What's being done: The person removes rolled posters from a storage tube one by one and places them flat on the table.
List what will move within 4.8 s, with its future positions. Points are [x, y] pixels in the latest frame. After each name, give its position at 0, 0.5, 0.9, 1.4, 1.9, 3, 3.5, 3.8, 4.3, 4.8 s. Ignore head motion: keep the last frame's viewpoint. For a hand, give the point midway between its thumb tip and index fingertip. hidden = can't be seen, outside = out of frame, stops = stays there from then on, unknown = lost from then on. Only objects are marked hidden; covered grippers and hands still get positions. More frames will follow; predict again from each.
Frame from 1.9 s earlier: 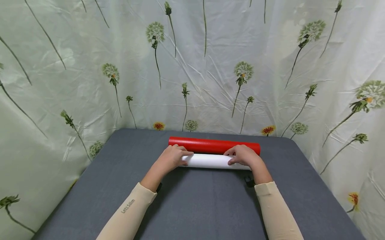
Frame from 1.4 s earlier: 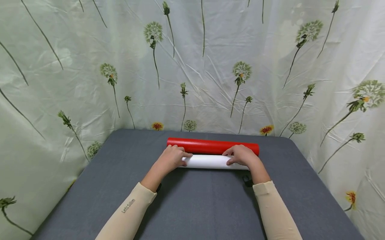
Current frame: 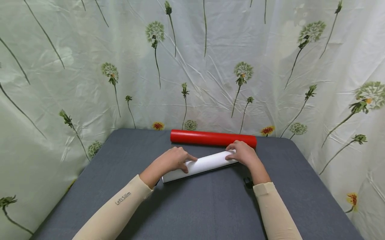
racing poster with white back: [203, 165] [204, 167] [205, 169] [207, 170] [207, 170] [208, 171] [208, 171] [209, 172] stops
left hand: [190, 168] [194, 173] [199, 177] [207, 180] [210, 180] [215, 173] [213, 178] [209, 177] [210, 177] [213, 177]
right hand: [225, 156] [228, 156] [222, 157] [214, 164] [212, 161] [216, 164] [215, 163] [216, 163] [219, 163] [222, 163]

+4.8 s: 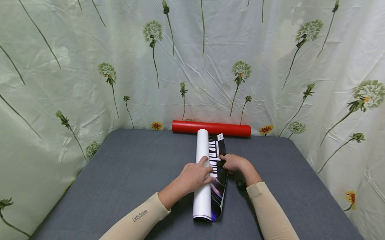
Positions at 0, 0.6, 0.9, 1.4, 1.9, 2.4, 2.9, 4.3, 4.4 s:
left hand: [212, 177] [210, 176] [208, 175] [205, 174] [204, 175] [206, 175] [205, 177] stops
right hand: [221, 163] [223, 162] [224, 162] [225, 162] [226, 162] [228, 162] [227, 163] [230, 165] [230, 165]

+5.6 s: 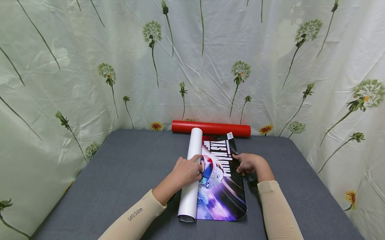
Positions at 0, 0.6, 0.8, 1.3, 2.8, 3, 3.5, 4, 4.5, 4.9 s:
left hand: [200, 175] [201, 176] [199, 175] [199, 175] [197, 174] [195, 174] [195, 174] [193, 173] stops
right hand: [233, 164] [235, 164] [235, 164] [236, 164] [239, 164] [239, 164] [240, 164] [241, 164] [243, 164] [246, 165]

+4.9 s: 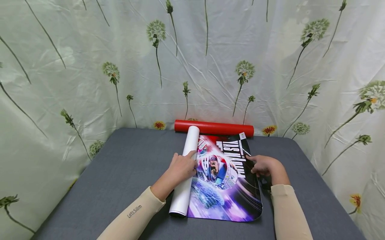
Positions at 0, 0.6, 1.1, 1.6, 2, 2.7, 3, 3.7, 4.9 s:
left hand: [194, 171] [194, 172] [193, 172] [192, 171] [191, 170] [186, 169] [184, 169] [179, 168] [172, 167]
right hand: [249, 165] [252, 166] [255, 166] [257, 167] [258, 167] [261, 168] [262, 168] [265, 169] [269, 170]

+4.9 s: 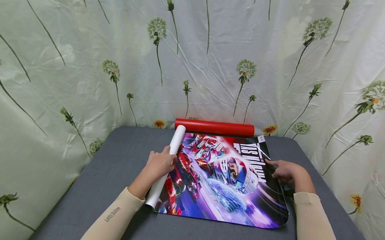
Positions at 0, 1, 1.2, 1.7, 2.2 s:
left hand: [172, 166] [166, 161] [162, 160] [152, 150] [149, 147]

